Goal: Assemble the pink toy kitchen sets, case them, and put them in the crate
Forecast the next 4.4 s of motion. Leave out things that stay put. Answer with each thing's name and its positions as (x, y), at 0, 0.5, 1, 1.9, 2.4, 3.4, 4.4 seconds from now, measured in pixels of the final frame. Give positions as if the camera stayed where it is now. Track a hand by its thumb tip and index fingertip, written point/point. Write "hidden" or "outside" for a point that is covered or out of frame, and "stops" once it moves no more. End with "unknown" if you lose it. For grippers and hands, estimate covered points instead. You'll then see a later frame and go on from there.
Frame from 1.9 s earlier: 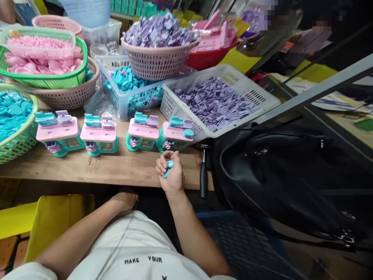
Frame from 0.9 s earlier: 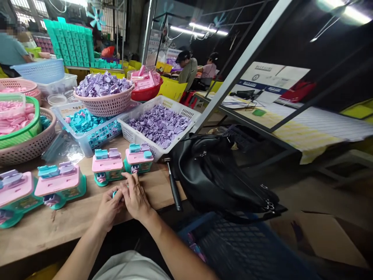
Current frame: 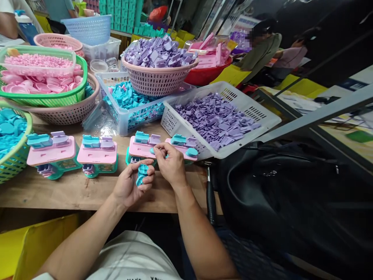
handful of small blue round toy parts: (142, 174) (144, 175) (145, 175) hidden hidden hidden (123, 189)
left hand: (143, 163)/(150, 163) (146, 157)/(154, 163) (150, 162)/(147, 172) (145, 167)/(153, 152) (142, 169)/(153, 154) (136, 152)/(134, 143) (116, 165)/(134, 170)
right hand: (156, 149)/(155, 152) (155, 150)/(154, 154) (150, 174)/(151, 167) (161, 150)/(157, 148) (161, 151)/(157, 147) (155, 158)/(156, 155) (127, 183)/(123, 182)

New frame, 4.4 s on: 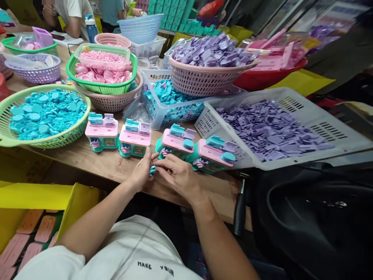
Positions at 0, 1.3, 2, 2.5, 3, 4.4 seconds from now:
handful of small blue round toy parts: (152, 170) (158, 168) (130, 162) (126, 159) (125, 162) hidden
left hand: (152, 147)/(164, 158) (155, 169)/(156, 170) (133, 155)/(133, 157) (127, 152)/(131, 158) (121, 149)/(127, 146) (128, 146)/(129, 138)
right hand: (158, 165)/(153, 165) (160, 166)/(151, 160) (160, 158)/(158, 163) (142, 138)/(143, 141) (130, 162)/(130, 155) (147, 140)/(144, 137)

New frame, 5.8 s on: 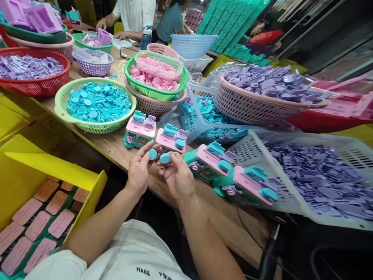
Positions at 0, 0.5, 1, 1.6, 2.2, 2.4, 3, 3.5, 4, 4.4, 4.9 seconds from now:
blue toy burner disc: (165, 159) (127, 155) hidden hidden hidden hidden hidden (171, 113) hidden hidden hidden
left hand: (152, 150)/(154, 142) (103, 104)/(107, 102) (106, 118)/(107, 116) (128, 105)/(129, 103) (109, 114)/(113, 111) (110, 113)/(114, 112) (111, 117)/(114, 116) (117, 108)/(113, 110) (145, 117)/(146, 120) (141, 116)/(142, 115) (136, 117)/(137, 120)
right hand: (169, 152)/(164, 156) (125, 142)/(126, 157) (119, 87)/(120, 93) (151, 108)/(148, 113) (149, 110)/(146, 115) (149, 110)/(146, 115) (160, 103)/(156, 110) (155, 107)/(150, 108) (150, 124)/(150, 128) (147, 127)/(148, 130) (145, 130)/(146, 135)

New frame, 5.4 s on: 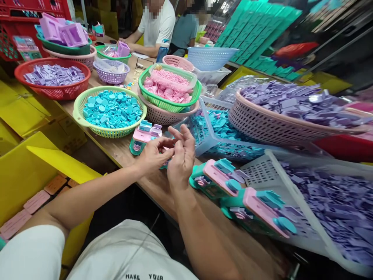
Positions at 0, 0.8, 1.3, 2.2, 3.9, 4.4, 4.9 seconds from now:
left hand: (179, 148)/(176, 146) (150, 149)/(154, 142) (150, 151)/(155, 142) (148, 151)/(154, 144) (159, 73)/(161, 71) (161, 73)/(163, 72) (172, 68)/(174, 72)
right hand: (180, 141)/(181, 123) (159, 133)/(154, 132) (157, 137)/(153, 135) (156, 144)/(149, 143) (169, 95)/(168, 96) (167, 86)/(174, 91) (170, 69)/(170, 73)

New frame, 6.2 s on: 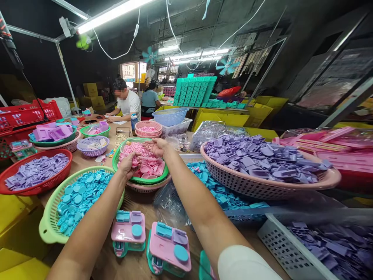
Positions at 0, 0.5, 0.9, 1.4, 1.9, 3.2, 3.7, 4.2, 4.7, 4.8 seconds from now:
small pink toy pan: (135, 163) (135, 163) (134, 164) (133, 163) (135, 166) outside outside outside outside outside
left hand: (137, 150)/(140, 153) (137, 151)/(140, 154) (136, 150)/(138, 154) (134, 151)/(138, 154) (140, 151)/(143, 158) outside outside outside outside outside
right hand: (151, 140)/(143, 141) (144, 144)/(143, 147) (144, 151)/(148, 148) (144, 148)/(147, 148) (151, 142)/(155, 148) outside outside outside outside outside

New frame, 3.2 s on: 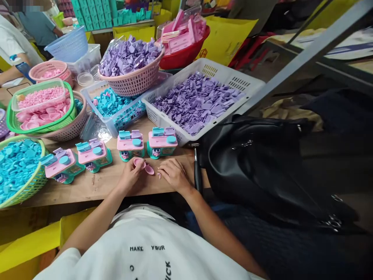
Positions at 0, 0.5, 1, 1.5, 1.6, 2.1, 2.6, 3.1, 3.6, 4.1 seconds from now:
small pink toy pan: (139, 163) (147, 163) (147, 163) (149, 161) (150, 160) (151, 161) (154, 160) (151, 161) (153, 162) (158, 143)
left hand: (145, 159)/(143, 164) (152, 159)/(146, 162) (151, 158)/(151, 161) (159, 158)/(156, 161) (160, 156)/(156, 163) (158, 158)/(157, 158) (156, 158)/(155, 159) (153, 159)/(156, 158) (153, 161)/(157, 162) (160, 146)/(158, 142)
right hand: (158, 169)/(158, 172) (153, 163)/(153, 165) (164, 160)/(161, 159) (159, 156)/(158, 154) (159, 157)/(156, 154) (162, 157)/(162, 160) (160, 157)/(159, 159) (160, 157)/(161, 161) (158, 157)/(158, 162) (161, 151)/(159, 150)

